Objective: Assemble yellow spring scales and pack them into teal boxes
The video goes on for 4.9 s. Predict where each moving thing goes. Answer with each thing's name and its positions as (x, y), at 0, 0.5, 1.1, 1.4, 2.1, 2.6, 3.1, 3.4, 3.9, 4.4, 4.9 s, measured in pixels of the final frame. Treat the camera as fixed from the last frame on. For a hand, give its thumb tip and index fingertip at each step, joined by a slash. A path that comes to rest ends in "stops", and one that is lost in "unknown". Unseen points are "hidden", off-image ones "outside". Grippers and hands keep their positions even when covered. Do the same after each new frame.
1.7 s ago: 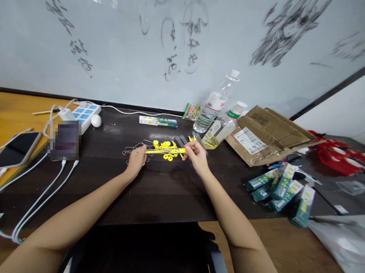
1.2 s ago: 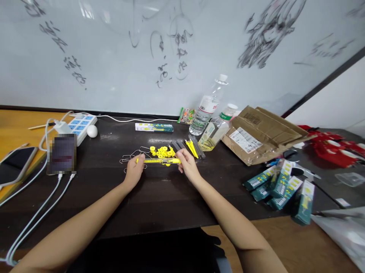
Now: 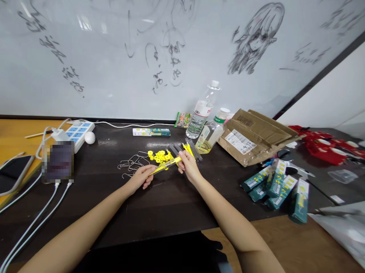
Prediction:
yellow spring scale: (164, 166) (164, 169) (163, 166) (159, 169) (158, 165) (163, 158) (160, 164) (161, 164) (162, 160) (160, 158) (159, 159)
left hand: (157, 168)/(159, 170) (157, 170)/(163, 172) (155, 165)/(159, 169) (146, 161)/(152, 166) (142, 159)/(152, 160) (146, 160)/(153, 155) (141, 160)/(148, 163) (150, 161)/(147, 168) (148, 159)/(145, 168) (145, 158)/(143, 165) (145, 158)/(144, 165)
right hand: (179, 152)/(182, 159) (181, 150)/(182, 158) (179, 153)/(184, 158) (173, 159)/(179, 162) (174, 159)/(177, 161) (179, 154)/(181, 157) (172, 160)/(178, 162) (174, 158)/(179, 161) (181, 154)/(180, 154) (182, 153)/(182, 153) (178, 157)/(175, 152)

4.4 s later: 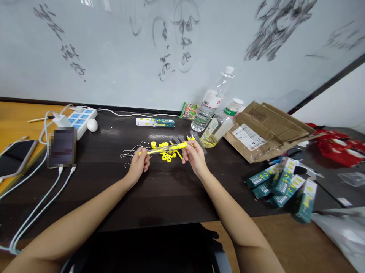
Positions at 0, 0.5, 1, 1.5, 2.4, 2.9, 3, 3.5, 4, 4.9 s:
small round yellow cap: (174, 155) (174, 155) (174, 155) (174, 155) (184, 148) (184, 150) (185, 150) (183, 153) (182, 148) (184, 151)
right hand: (187, 146)/(187, 145) (182, 149)/(180, 144) (184, 148)/(180, 141) (175, 157)/(177, 155) (184, 149)/(186, 148) (184, 147)/(187, 154) (185, 146)/(187, 155) (183, 146)/(187, 148) (183, 148)/(185, 147) (185, 146)/(186, 155)

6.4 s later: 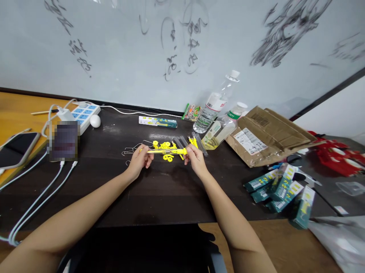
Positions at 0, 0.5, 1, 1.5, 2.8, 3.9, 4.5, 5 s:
small round yellow cap: (185, 152) (186, 148) (186, 147) (187, 148) (187, 147) (190, 145) stops
left hand: (149, 146)/(148, 152) (148, 146)/(147, 152) (154, 148)/(153, 152) stops
right hand: (187, 147)/(187, 156) (186, 150)/(184, 144) (188, 146)/(189, 149) (189, 145)/(190, 150) (188, 148)/(192, 146) (186, 147)/(193, 143) (190, 147)/(189, 145) (189, 146)/(192, 145)

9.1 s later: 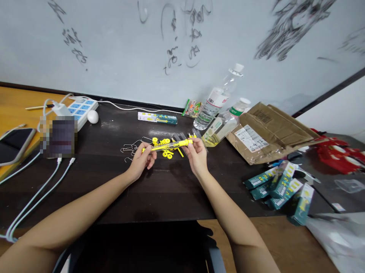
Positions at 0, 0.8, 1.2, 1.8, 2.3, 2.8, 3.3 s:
yellow spring scale: (167, 146) (169, 148) (175, 153) (170, 157) (157, 150) stops
small round yellow cap: (187, 142) (188, 144) (189, 143) (176, 152) (160, 143) stops
left hand: (152, 145)/(150, 150) (155, 148)/(152, 151) (164, 166)/(164, 162) (169, 167)/(171, 150) (159, 158)/(157, 143) (157, 155)/(154, 140) (157, 155)/(155, 140)
right hand: (189, 143)/(191, 142) (190, 143)/(194, 147) (191, 141)/(193, 144) (175, 154)/(179, 152) (160, 139)/(162, 141) (158, 139)/(160, 138) (158, 138)/(158, 137)

